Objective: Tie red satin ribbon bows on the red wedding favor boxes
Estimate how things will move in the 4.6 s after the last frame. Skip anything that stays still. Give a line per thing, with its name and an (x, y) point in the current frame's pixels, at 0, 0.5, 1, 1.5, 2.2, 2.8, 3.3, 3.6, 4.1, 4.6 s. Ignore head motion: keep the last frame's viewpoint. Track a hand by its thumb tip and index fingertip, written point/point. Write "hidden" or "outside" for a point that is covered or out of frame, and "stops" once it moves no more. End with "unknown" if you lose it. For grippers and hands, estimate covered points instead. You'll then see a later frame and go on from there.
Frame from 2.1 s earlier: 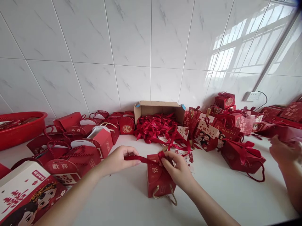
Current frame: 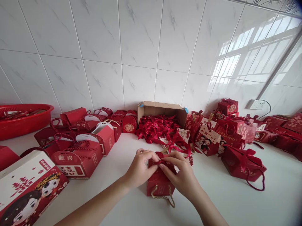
red satin ribbon: (159, 161) (161, 159) (159, 158) (162, 165) (160, 165) (159, 167) (158, 168) (159, 166) (161, 166) (163, 163)
left hand: (158, 163)/(157, 166) (157, 162)/(158, 165) (156, 158)/(156, 156) (158, 165)/(161, 167) (156, 167)/(160, 169) (153, 165)/(158, 162) (154, 164)/(158, 167) (149, 161)/(154, 166) (161, 162)/(151, 164) (166, 156)/(153, 160)
right hand: (162, 164)/(159, 162) (163, 160)/(162, 165) (163, 160)/(159, 165) (169, 168)/(169, 165) (163, 159)/(165, 159) (169, 168)/(154, 175) (169, 167)/(156, 177) (168, 166)/(156, 176) (167, 168)/(157, 178) (170, 160)/(168, 158)

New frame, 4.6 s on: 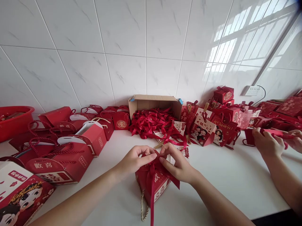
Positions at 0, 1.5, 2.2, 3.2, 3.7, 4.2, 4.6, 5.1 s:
left hand: (157, 154)/(143, 159) (158, 163)/(150, 165) (158, 165)/(150, 166) (161, 165)/(147, 165) (161, 164)/(146, 165) (160, 165)/(143, 162) (160, 167)/(143, 164) (160, 168)/(144, 165)
right hand: (162, 158)/(159, 156) (165, 157)/(162, 150) (164, 156)/(160, 153) (168, 158)/(164, 157) (164, 154)/(168, 154) stops

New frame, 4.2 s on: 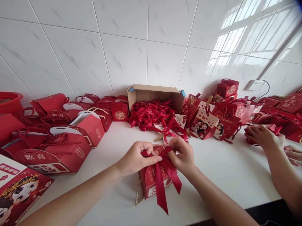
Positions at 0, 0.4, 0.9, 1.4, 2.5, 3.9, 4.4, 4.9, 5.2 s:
red favor box with gold rope handles: (156, 175) (156, 175) (157, 175) (157, 177) (156, 173) (155, 176) (155, 174) (154, 172) (181, 129)
red satin ribbon: (161, 156) (162, 157) (162, 158) (159, 163) (157, 160) (157, 161) (156, 162) (155, 160) (184, 117)
left hand: (161, 158)/(144, 155) (161, 160)/(144, 157) (162, 161)/(144, 158) (159, 152)/(151, 159) (156, 144)/(163, 151) (155, 149)/(148, 162) (153, 145)/(154, 155) (139, 135)/(141, 143) (141, 135)/(141, 142)
right hand: (167, 148)/(172, 149) (167, 147)/(172, 149) (166, 146)/(171, 149) (165, 150)/(162, 150) (169, 156)/(163, 147) (156, 163)/(158, 163) (174, 162)/(162, 139) (176, 190)/(157, 143) (181, 139)/(190, 115)

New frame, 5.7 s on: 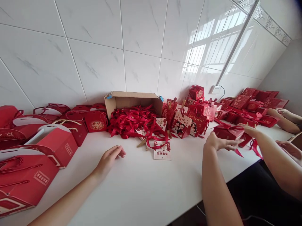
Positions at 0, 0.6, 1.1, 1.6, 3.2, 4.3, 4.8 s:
red favor box with gold rope handles: (228, 134) (193, 128) stops
red satin ribbon: (231, 129) (203, 123) stops
red favor box with white inner flaps: (56, 144) (56, 144) (56, 144) (63, 153) (115, 147) stops
red satin ribbon: hidden hidden hidden hidden (143, 113) (145, 132) (146, 142)
left hand: (122, 146)/(123, 154) (119, 147)/(118, 145) (90, 131)/(89, 130) (85, 146)/(77, 128) unknown
right hand: (212, 130)/(230, 125) (166, 134)/(175, 122) (134, 171)/(128, 162) (135, 171)/(127, 163) (142, 112)/(142, 113) (147, 105)/(147, 99) (157, 104)/(160, 88)

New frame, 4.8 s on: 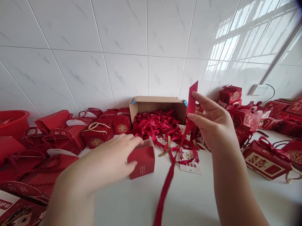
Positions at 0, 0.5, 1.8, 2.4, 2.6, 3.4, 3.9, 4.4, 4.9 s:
red favor box with white inner flaps: (142, 161) (142, 161) (141, 168) (140, 168) (140, 167) (140, 164) (137, 167) (143, 170) (150, 173)
red satin ribbon: (175, 158) (167, 163) (166, 164) (167, 163) (167, 162) (160, 154) (170, 147) (169, 166) (168, 165)
right hand: (189, 113)/(193, 93) (174, 122)/(171, 122) (165, 154)/(167, 156) (161, 152)/(162, 155) (159, 152)/(159, 154) (151, 140)/(153, 144) (218, 110)/(215, 115) (158, 157)/(159, 161) (150, 157)/(153, 161)

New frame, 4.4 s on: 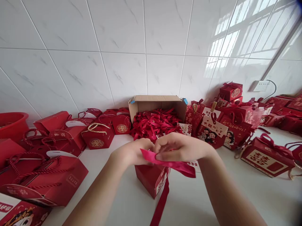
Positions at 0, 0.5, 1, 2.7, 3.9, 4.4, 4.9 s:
red favor box with white inner flaps: (144, 170) (151, 173) (151, 172) (149, 172) (153, 160) (159, 161) (161, 162)
red satin ribbon: (170, 166) (168, 165) (169, 164) (144, 151) (170, 157) (156, 144) (153, 147)
right hand: (158, 157)/(160, 161) (151, 157)/(153, 161) (152, 155)/(152, 157) (146, 155)/(145, 158) (173, 150)/(164, 150) (177, 149)/(176, 147) (176, 133)/(195, 138)

